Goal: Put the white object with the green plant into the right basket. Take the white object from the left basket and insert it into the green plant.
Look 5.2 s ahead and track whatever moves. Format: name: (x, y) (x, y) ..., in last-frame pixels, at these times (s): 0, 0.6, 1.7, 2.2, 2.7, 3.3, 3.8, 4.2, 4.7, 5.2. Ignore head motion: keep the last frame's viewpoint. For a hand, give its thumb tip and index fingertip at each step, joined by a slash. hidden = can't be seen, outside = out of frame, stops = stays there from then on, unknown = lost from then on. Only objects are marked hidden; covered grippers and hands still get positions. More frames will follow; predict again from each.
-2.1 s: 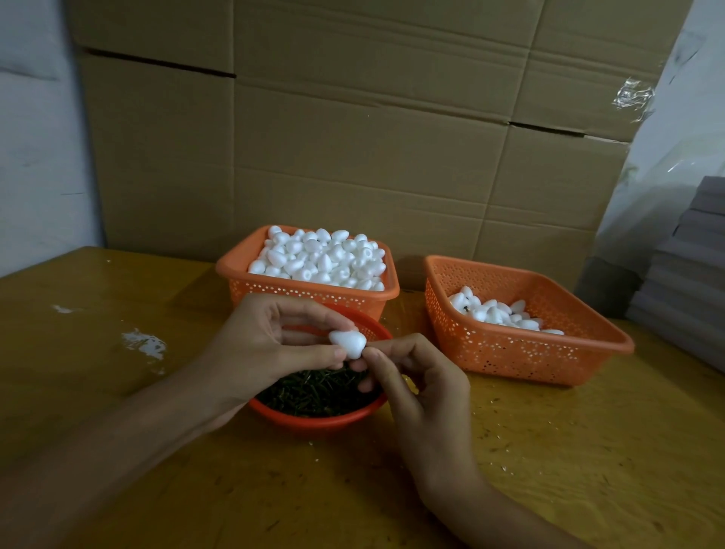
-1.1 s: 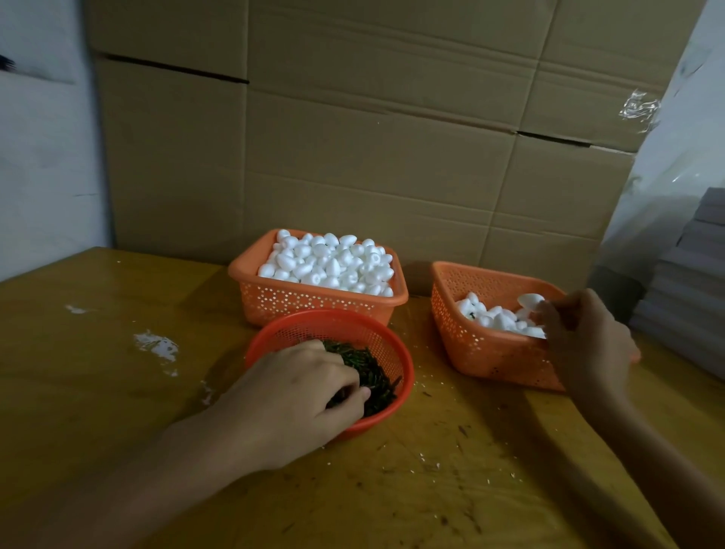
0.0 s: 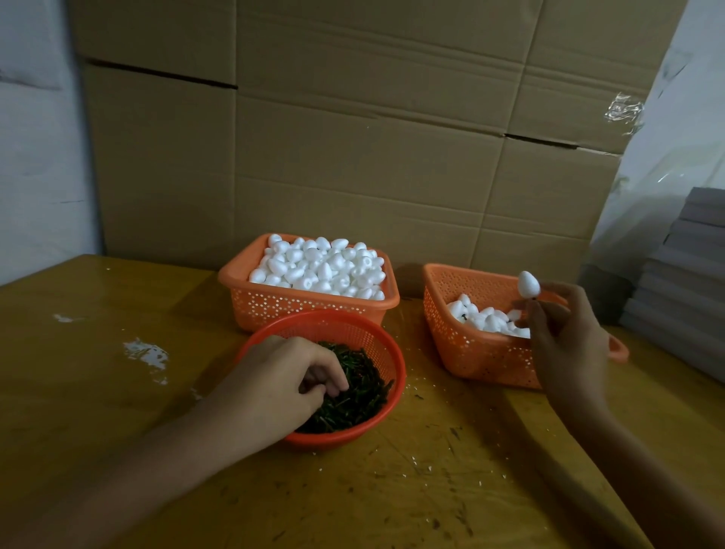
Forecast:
white foam egg: hidden hidden hidden hidden hidden (338, 279) (337, 341) (334, 328) (345, 338) (345, 341)
short green stem: hidden hidden (371, 372) (371, 373) (375, 365) (385, 355) (399, 350) (397, 353) stops
left hand: (322, 383)/(351, 387) (344, 376)/(363, 369) (362, 338)/(359, 328) unknown
right hand: (531, 307)/(540, 287) (392, 365)/(380, 352) (371, 376)/(377, 380) (374, 385)/(383, 387) (376, 372)/(382, 356) (389, 363)/(389, 358) (394, 358)/(397, 355) (391, 362)/(395, 358) stops

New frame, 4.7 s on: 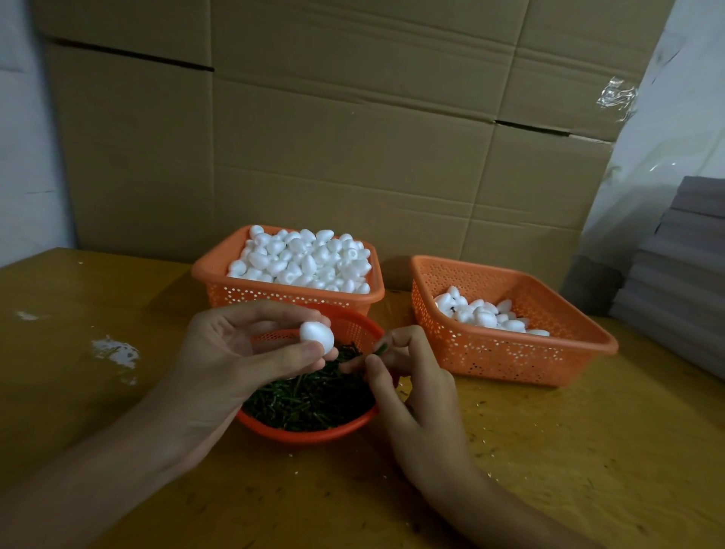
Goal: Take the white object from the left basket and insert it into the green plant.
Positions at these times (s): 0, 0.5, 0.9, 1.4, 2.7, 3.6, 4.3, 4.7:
white foam egg: (316, 336) (317, 339) (315, 351) (318, 354) (320, 369) (320, 361) (318, 343) (322, 348)
short green stem: (381, 349) (376, 352) (376, 354) (376, 354) (374, 357) (365, 363) (356, 363) (351, 363)
left hand: (329, 356)/(322, 321) (326, 359)/(323, 324) (329, 379)/(321, 338) (330, 384)/(321, 345) (336, 401)/(335, 356) (328, 384)/(331, 351) (333, 363)/(327, 326) (331, 361)/(324, 333)
right hand: (373, 358)/(377, 355) (367, 360)/(373, 358) (367, 359)/(374, 358) (367, 363)/(373, 360) (364, 365)/(369, 362) (358, 371)/(352, 370) (356, 374)/(346, 361) (355, 375)/(356, 363)

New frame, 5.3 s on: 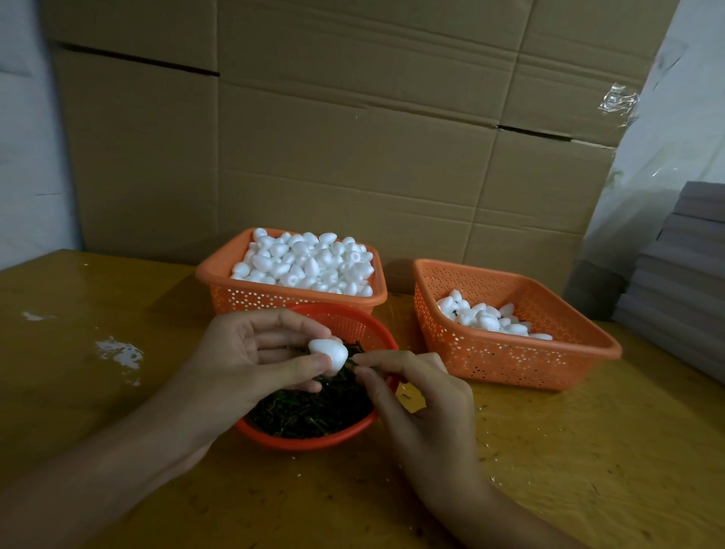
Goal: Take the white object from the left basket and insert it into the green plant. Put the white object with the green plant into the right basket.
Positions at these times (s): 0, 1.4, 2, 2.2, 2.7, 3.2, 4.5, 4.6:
white foam egg: (328, 354) (340, 382) (344, 369) (371, 342) (483, 276) hidden hidden hidden
left hand: (328, 366)/(332, 338) (344, 411)/(346, 369) (345, 396)/(357, 323) (342, 390)/(357, 341) (348, 456)/(342, 440) (350, 454)/(349, 436) (330, 379)/(337, 371) (325, 375)/(337, 369)
right hand: (367, 373)/(359, 361) (355, 388)/(363, 387) (351, 388)/(356, 386) (366, 371)/(378, 367) (487, 288)/(493, 280) (467, 289)/(471, 275) (332, 388)/(328, 375) (337, 387)/(322, 384)

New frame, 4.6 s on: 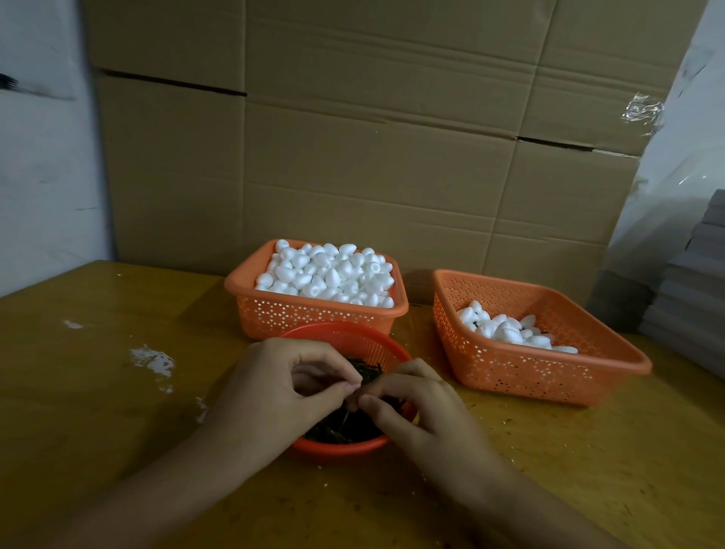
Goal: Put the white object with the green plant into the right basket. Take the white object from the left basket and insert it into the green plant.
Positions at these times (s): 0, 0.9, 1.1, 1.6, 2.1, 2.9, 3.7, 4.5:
white foam egg: hidden hidden hidden hidden hidden (340, 278) (329, 343) (340, 342)
left hand: (352, 386)/(364, 380) (339, 343)/(359, 295) (324, 269)/(355, 258) (369, 306)/(340, 278) (357, 301)/(334, 281) (347, 291)/(348, 266) (348, 363)/(348, 330) (354, 358)/(345, 323)
right hand: (364, 398)/(348, 395) (377, 387)/(367, 424) (377, 387)/(363, 424) (377, 387)/(367, 424) (379, 390)/(368, 427) (359, 432)/(361, 441) (393, 378)/(393, 385) (388, 381)/(388, 386)

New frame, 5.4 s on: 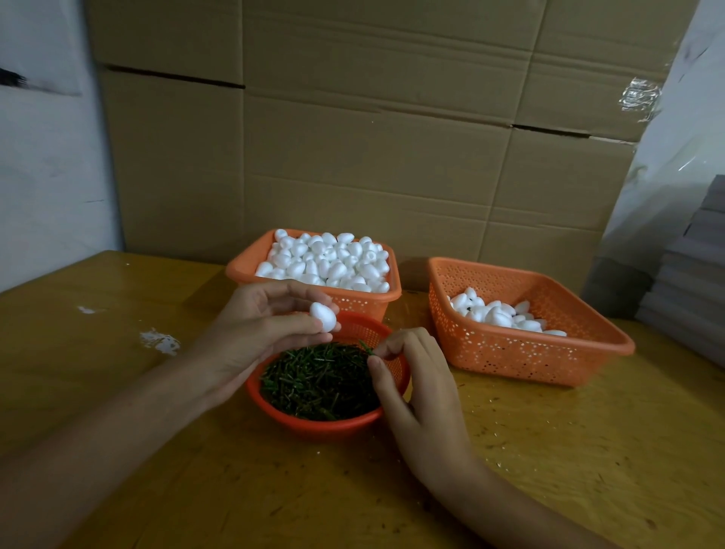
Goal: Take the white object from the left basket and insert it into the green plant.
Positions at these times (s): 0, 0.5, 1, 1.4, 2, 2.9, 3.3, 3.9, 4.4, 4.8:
white foam egg: (323, 317) (328, 326) (328, 330) (326, 334) (325, 335) (330, 326) (329, 318) (345, 336) (353, 351) (352, 357)
left hand: (335, 328)/(332, 307) (328, 341)/(333, 319) (332, 348)/(339, 324) (329, 349)/(339, 323) (333, 352)/(339, 323) (340, 343)/(338, 318) (333, 321)/(341, 302) (341, 336)/(353, 323) (350, 360)/(357, 330) (353, 377)/(362, 321)
right hand: (375, 359)/(374, 362) (376, 357)/(375, 363) (375, 358)/(375, 362) (374, 359)/(374, 363) (374, 359)/(373, 363) (369, 364)/(374, 368) (370, 365)/(374, 369) (368, 365)/(369, 376) (361, 370)/(365, 375) (360, 368)/(353, 368)

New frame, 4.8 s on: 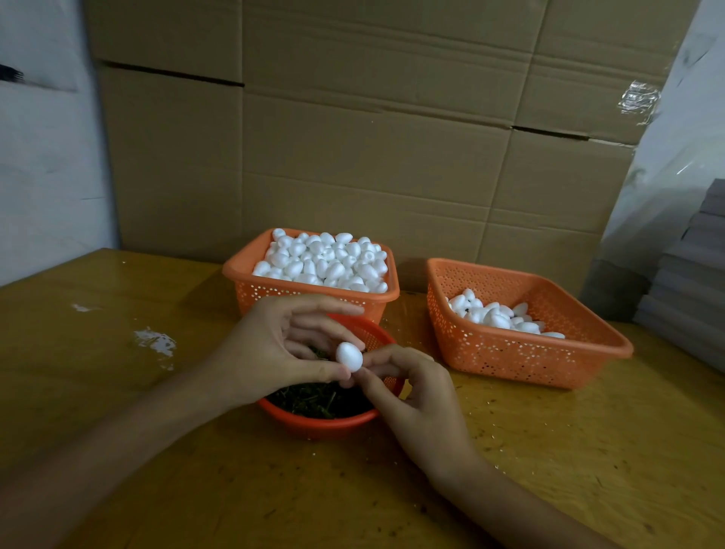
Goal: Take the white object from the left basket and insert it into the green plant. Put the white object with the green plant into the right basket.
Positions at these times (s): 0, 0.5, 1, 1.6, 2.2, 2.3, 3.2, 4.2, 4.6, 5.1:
white foam egg: (349, 357) (354, 366) (353, 351) (498, 270) hidden hidden hidden hidden hidden hidden
white foam egg: hidden hidden hidden hidden hidden hidden hidden (306, 246) (326, 233) (341, 308)
left hand: (349, 377)/(359, 321) (351, 381)/(361, 347) (361, 355)/(357, 336) (347, 366)/(349, 386) (339, 374)/(307, 392) (338, 375)/(308, 393) (337, 275)/(322, 268) (317, 267)/(324, 251) (338, 239)/(329, 224) (351, 328)/(349, 282)
right hand: (357, 368)/(349, 368) (359, 372)/(356, 374) (355, 364)/(349, 368) (514, 287)/(514, 279) (341, 377)/(344, 401) (339, 379)/(345, 406) (345, 373)/(352, 407) stops

